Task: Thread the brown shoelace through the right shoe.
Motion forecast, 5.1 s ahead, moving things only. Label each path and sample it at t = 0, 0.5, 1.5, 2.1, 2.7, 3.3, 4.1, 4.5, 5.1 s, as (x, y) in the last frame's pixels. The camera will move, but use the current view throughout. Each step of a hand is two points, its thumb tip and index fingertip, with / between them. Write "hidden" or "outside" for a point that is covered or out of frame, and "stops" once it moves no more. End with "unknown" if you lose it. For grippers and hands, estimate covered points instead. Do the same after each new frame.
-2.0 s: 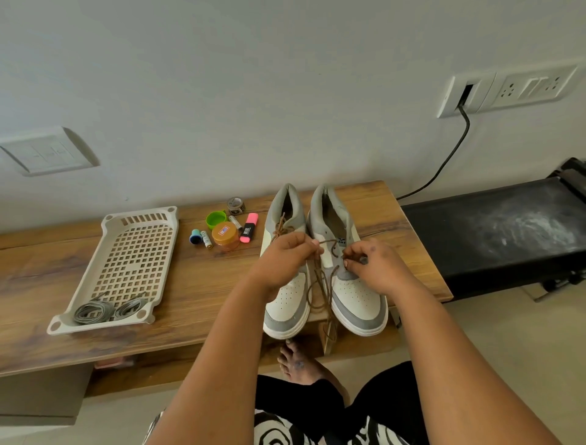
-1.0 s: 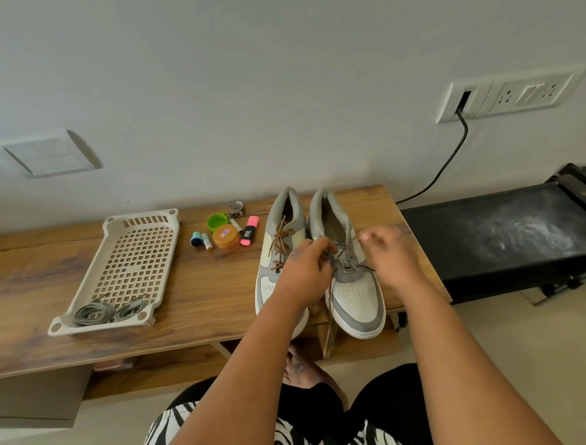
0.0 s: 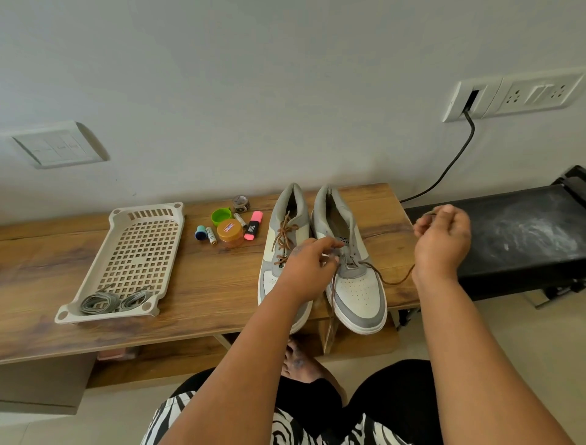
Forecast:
brown shoelace: (385, 278) (335, 271) (346, 274) (352, 279) (368, 264) (360, 244) (355, 259) (339, 258) (360, 259)
left hand: (337, 254)/(344, 242) (319, 241)/(327, 243) (331, 255)/(332, 257) (340, 252)/(342, 233) (332, 257)/(343, 244) (331, 257)/(344, 245) (341, 274)/(333, 262) (326, 238)/(340, 235) (339, 245)/(345, 242)
right hand: (449, 207)/(432, 210) (333, 277)/(334, 282) (345, 254)/(340, 244) (346, 256)/(340, 256) (430, 199)/(412, 211) (420, 206)/(414, 213) (369, 251)/(366, 244) (326, 261)/(324, 253) (368, 256)/(361, 274)

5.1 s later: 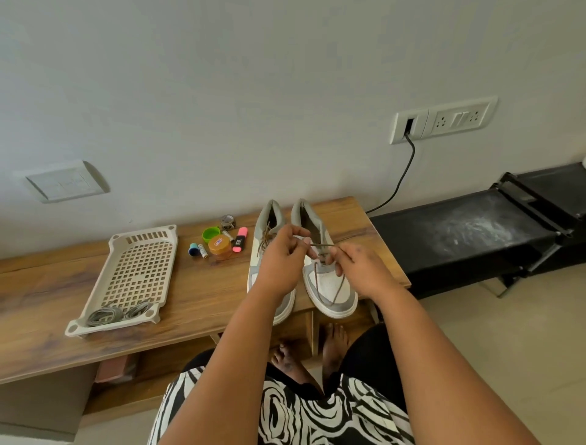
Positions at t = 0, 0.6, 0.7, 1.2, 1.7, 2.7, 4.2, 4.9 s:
brown shoelace: (324, 250) (338, 253) (341, 253) (338, 268) (334, 267) (331, 263) (335, 273) (334, 273)
left hand: (307, 240)/(311, 237) (326, 236)/(320, 236) (331, 242)/(322, 239) (332, 239)/(324, 259) (324, 247)/(323, 246) (320, 240)/(323, 242) (324, 286)/(313, 292) (313, 301)/(313, 306)
right hand: (331, 247)/(327, 262) (343, 243)/(341, 246) (345, 250)/(344, 248) (349, 242)/(348, 245) (334, 250)/(331, 250) (342, 249)/(323, 235) (344, 293)/(349, 294) (351, 294)/(356, 295)

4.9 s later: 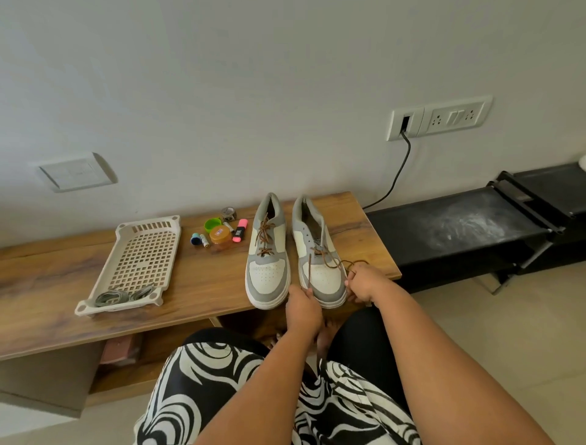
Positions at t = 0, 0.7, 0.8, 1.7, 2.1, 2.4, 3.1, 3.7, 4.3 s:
brown shoelace: (328, 262) (322, 262) (321, 261) (318, 255) (315, 241) (313, 249) (308, 240) (329, 217) (309, 234)
left hand: (307, 288)/(307, 292) (305, 249)/(303, 242) (307, 243)/(307, 235) (296, 224)/(289, 227) (302, 215)/(305, 224) (301, 237)/(297, 249) (293, 213)/(298, 225) (325, 217)/(332, 215) (293, 215)/(290, 210)
right hand: (343, 282)/(347, 283) (334, 254)/(327, 246) (335, 252)/(328, 243) (333, 241)/(324, 229) (333, 244)/(316, 220) (329, 243)/(317, 226) (311, 233)/(321, 254) (342, 184)/(333, 191) (332, 216)/(321, 209)

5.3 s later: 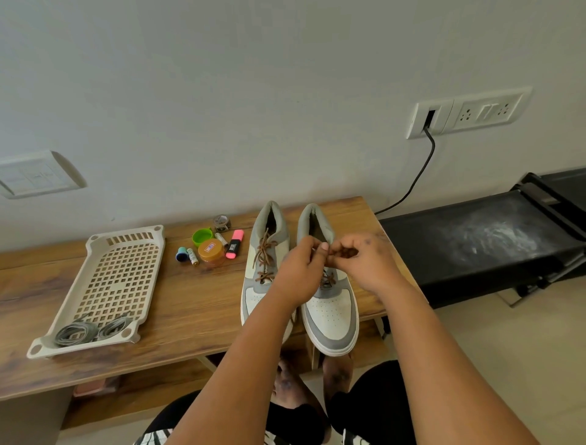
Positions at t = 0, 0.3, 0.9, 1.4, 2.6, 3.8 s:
brown shoelace: (330, 261) (325, 265) (326, 271) (332, 273) (340, 268) (345, 262)
left hand: (325, 244)/(325, 256) (318, 246)/(322, 257) (316, 255)/(314, 259) (326, 253)/(323, 257) (326, 257)/(326, 260) (312, 249)/(309, 263)
right hand: (325, 257)/(324, 254) (334, 245)/(327, 241) (331, 253)/(335, 252) (334, 256)/(334, 252) (371, 239)/(378, 234) (397, 251)/(406, 246)

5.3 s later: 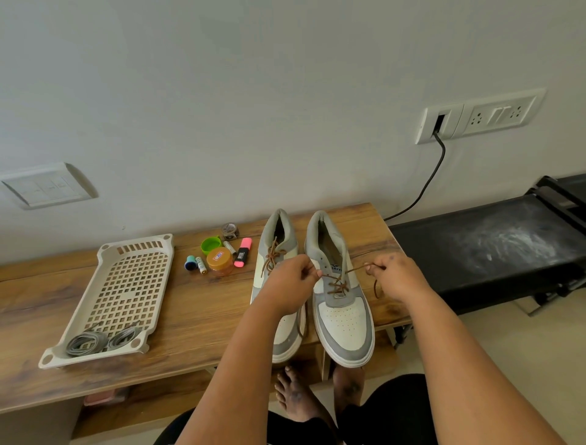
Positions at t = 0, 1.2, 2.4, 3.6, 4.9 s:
brown shoelace: (341, 277) (325, 281) (343, 299) (343, 292) (331, 285)
left hand: (320, 268)/(312, 277) (309, 259)/(300, 276) (322, 266)/(316, 274) (314, 274)/(314, 263) (323, 271)/(313, 271)
right hand: (367, 264)/(364, 271) (320, 263)/(316, 285) (319, 271)/(311, 278) (329, 269)/(326, 275) (327, 271)/(324, 268)

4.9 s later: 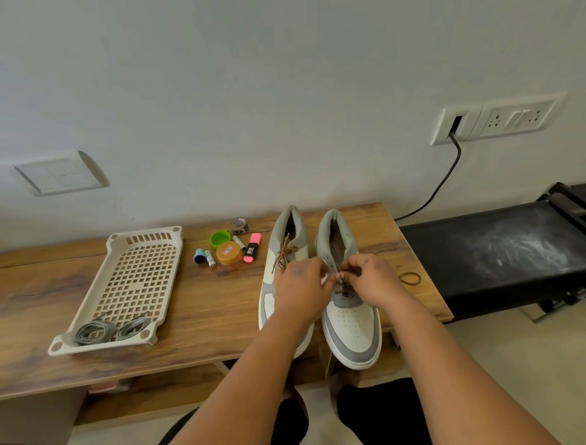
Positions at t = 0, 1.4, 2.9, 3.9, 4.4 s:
brown shoelace: (343, 284) (345, 283) (362, 263) (347, 285) (342, 283)
left hand: (336, 270)/(325, 269) (326, 269)/(323, 276) (394, 282)/(404, 288) (339, 257)/(337, 262) (330, 256)/(329, 257)
right hand: (339, 270)/(336, 266) (356, 270)/(357, 273) (390, 233)/(371, 217) (337, 282)/(332, 265) (348, 286)/(345, 281)

